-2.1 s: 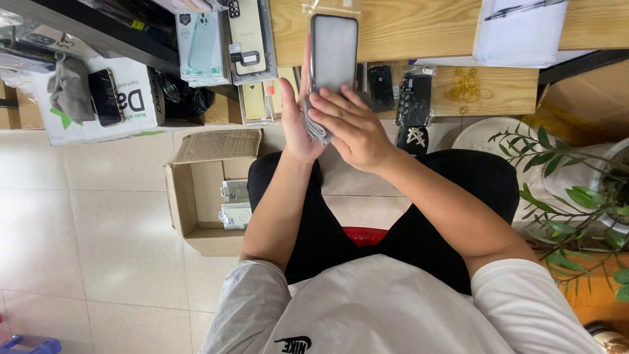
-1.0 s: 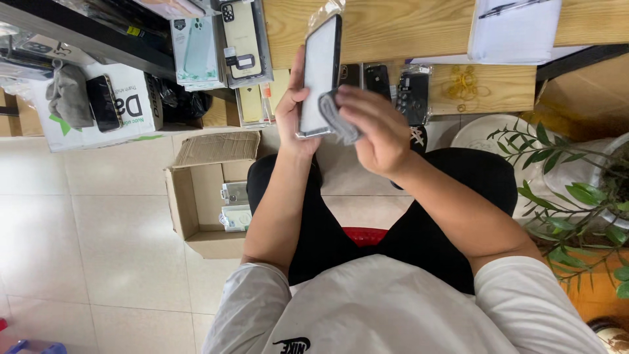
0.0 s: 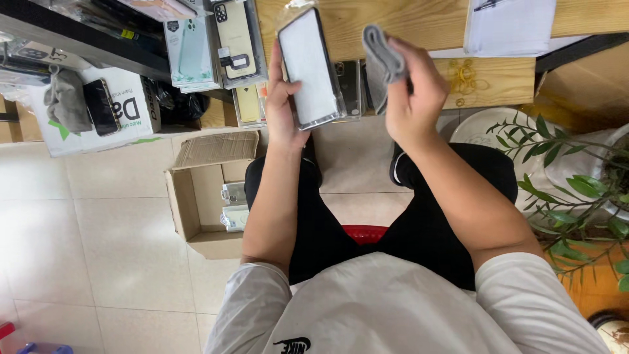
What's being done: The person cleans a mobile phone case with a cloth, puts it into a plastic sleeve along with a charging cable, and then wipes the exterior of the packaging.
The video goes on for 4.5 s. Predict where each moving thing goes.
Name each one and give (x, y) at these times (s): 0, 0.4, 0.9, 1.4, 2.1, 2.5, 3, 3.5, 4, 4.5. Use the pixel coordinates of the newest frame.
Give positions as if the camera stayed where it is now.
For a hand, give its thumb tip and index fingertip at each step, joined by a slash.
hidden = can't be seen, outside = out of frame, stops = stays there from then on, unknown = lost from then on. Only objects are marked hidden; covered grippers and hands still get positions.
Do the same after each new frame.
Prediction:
black phone case in clear plastic sleeve: (310, 69) (311, 72) (347, 98) (302, 77) (349, 132) (336, 104) (320, 88) (332, 127) (318, 100) (333, 77)
folded grey cloth: (382, 63) (332, 99) (383, 37) (319, 118) (341, 66) (385, 56) (315, 142) (341, 96) (352, 91) (328, 107)
left hand: (298, 89)/(279, 42) (304, 92)/(287, 44) (336, 110)/(318, 48) (270, 73)/(319, 57) (340, 104)/(351, 76) (323, 94)/(343, 63) (312, 72)/(314, 54) (332, 90)/(339, 70) (309, 74)/(325, 57) (323, 86)/(329, 63)
right hand: (391, 59)/(385, 45) (354, 93)/(334, 85) (392, 39)/(389, 20) (304, 150)/(290, 137) (344, 94)/(341, 49) (403, 36)/(389, 40) (321, 135)/(308, 126) (349, 89)/(341, 77) (361, 87)/(357, 82) (338, 100)/(329, 89)

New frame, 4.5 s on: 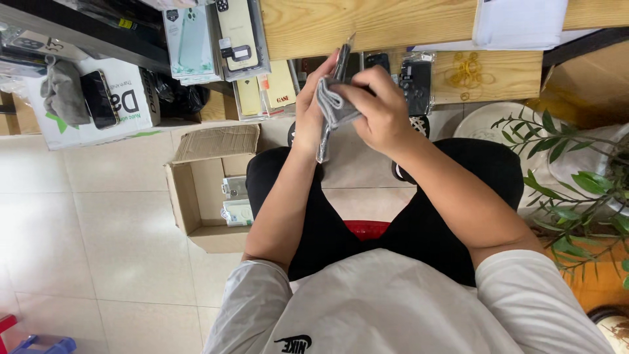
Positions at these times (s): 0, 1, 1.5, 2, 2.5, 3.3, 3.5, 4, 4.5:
black phone case in clear plastic sleeve: (340, 71) (348, 144) (352, 132) (357, 116) (352, 155) (352, 142) (350, 135) (346, 154) (346, 160)
folded grey cloth: (335, 102) (336, 94) (338, 93) (369, 52) (328, 103) (339, 95) (348, 77) (322, 107) (322, 117)
left hand: (330, 80)/(336, 56) (360, 94)/(364, 71) (359, 104)/(361, 94) (360, 111)/(366, 81) (349, 103)/(345, 72) (353, 118)/(349, 113) (349, 117)/(352, 83) (345, 104)/(343, 72) (345, 117)/(345, 94)
right hand: (345, 95)/(336, 83) (350, 93)/(335, 81) (333, 109)/(321, 87) (378, 57)/(366, 54) (330, 112)/(321, 89) (346, 96)/(333, 78) (362, 77)/(346, 61) (326, 112)/(313, 94) (323, 125)/(308, 101)

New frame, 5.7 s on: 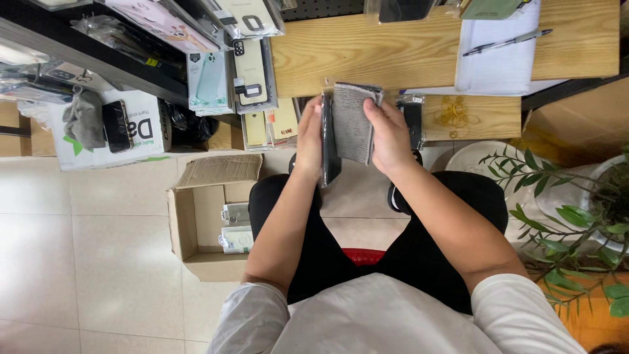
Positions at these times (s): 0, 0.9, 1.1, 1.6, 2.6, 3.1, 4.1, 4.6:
black phone case in clear plastic sleeve: (329, 140) (323, 104) (314, 110) (288, 105) (333, 97) (306, 85) (341, 67) (337, 62)
folded grey cloth: (354, 121) (333, 135) (330, 149) (346, 166) (386, 96) (354, 133) (392, 97) (391, 101)
left hand: (319, 103)/(328, 92) (288, 102)/(327, 86) (291, 101)/(320, 73) (267, 94)/(292, 68) (334, 107)/(338, 100) (305, 83)/(310, 85) (336, 82)/(324, 55) (339, 101)/(343, 68)
right hand: (366, 95)/(359, 96) (310, 165)/(302, 140) (315, 166)/(300, 156) (345, 158)/(341, 146) (382, 115)/(377, 101) (364, 137)/(356, 130) (407, 84)/(401, 82) (406, 85)/(401, 82)

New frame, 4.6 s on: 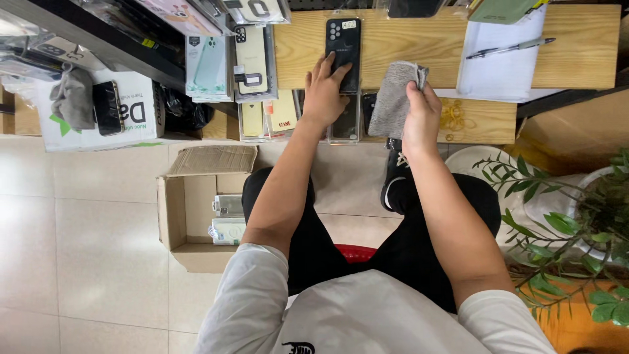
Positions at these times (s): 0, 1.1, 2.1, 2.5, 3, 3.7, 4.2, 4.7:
black phone case in clear plastic sleeve: (343, 55) hidden (349, 67) stops
folded grey cloth: (394, 99) (404, 85) (403, 106) (418, 87) (371, 110) (333, 158) (387, 134) (362, 126)
cream phone case in clear retail box: (253, 61) (370, 99) (333, 109) (345, 131) (356, 174) (319, 117) (329, 126) (351, 165)
left hand: (341, 96)/(347, 63) (374, 146)/(364, 126) (287, 104)/(326, 86) (316, 122)/(363, 101) (354, 134)/(373, 108) (281, 107)/(333, 83) (300, 117)/(339, 96) (322, 131)/(357, 115)
right hand: (410, 84)/(406, 80) (387, 83)/(388, 82) (414, 87)/(408, 91) (419, 102)/(420, 91) (367, 130)/(362, 107) (321, 188)/(307, 175) (400, 135)/(393, 124) (338, 172)/(347, 126)

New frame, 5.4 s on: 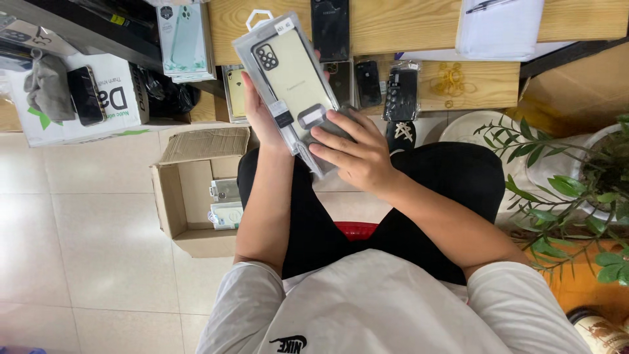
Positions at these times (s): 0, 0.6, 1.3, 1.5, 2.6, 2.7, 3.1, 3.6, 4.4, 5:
folded grey cloth: (332, 143) (413, 67) (348, 149) (344, 168) (402, 105) (400, 105) (397, 98) (385, 124) (397, 99) (392, 88)
cream phone case in clear retail box: (290, 87) (360, 122) (315, 92) (304, 89) (369, 120) (369, 123) (372, 125) (350, 104) (357, 108) (329, 84)
left hand: (245, 73)/(293, 41) (331, 89)/(342, 63) (286, 77)/(301, 59) (270, 75)/(292, 63) (370, 149)/(371, 89) (370, 148)/(373, 93) (373, 146)/(376, 100) (360, 128)/(347, 82) (367, 127)/(363, 87) (346, 106)/(313, 58)
right hand: (333, 144)/(311, 146) (405, 71)/(412, 42) (357, 156)/(339, 137) (350, 175)/(334, 155) (411, 81)/(404, 76) (398, 88)/(398, 78) (399, 77)/(405, 86) (376, 109)/(386, 111) (386, 86)/(395, 85) (386, 85)/(390, 80)

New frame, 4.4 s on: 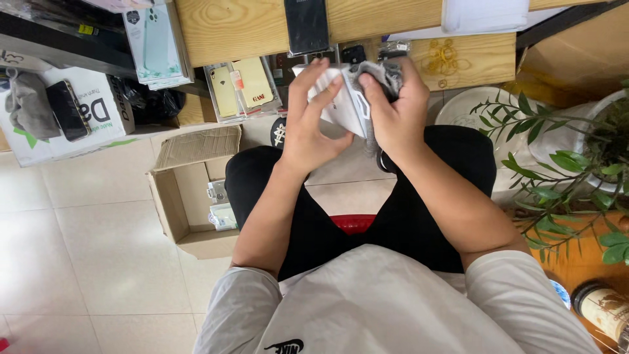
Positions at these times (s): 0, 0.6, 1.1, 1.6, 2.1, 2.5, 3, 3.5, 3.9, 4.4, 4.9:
folded grey cloth: (379, 88) (372, 78) (338, 98) (345, 108) (401, 60) (394, 76) (343, 151) (347, 151) (354, 148) (345, 143) (375, 109)
cream phone case in clear retail box: (338, 101) (307, 78) (301, 79) (313, 80) (347, 124) (348, 127) (316, 120) (323, 125) (316, 127) (323, 119) (358, 134)
left hand: (353, 119)/(341, 79) (328, 99)/(284, 52) (325, 89)/(280, 57) (330, 94)/(298, 55) (316, 116)/(341, 93) (311, 98)/(333, 94) (281, 104)/(304, 96) (289, 98)/(314, 102) (280, 99)/(306, 105) (293, 96)/(315, 94) (381, 150)/(349, 72)
right hand: (367, 75)/(376, 73) (366, 75)/(370, 69) (334, 109)/(327, 100) (337, 121)/(329, 115) (394, 61)/(399, 47) (387, 84)/(383, 68) (347, 156)/(334, 143) (356, 169)/(334, 156) (348, 152)/(343, 136) (335, 163)/(321, 159) (373, 105)/(373, 95)

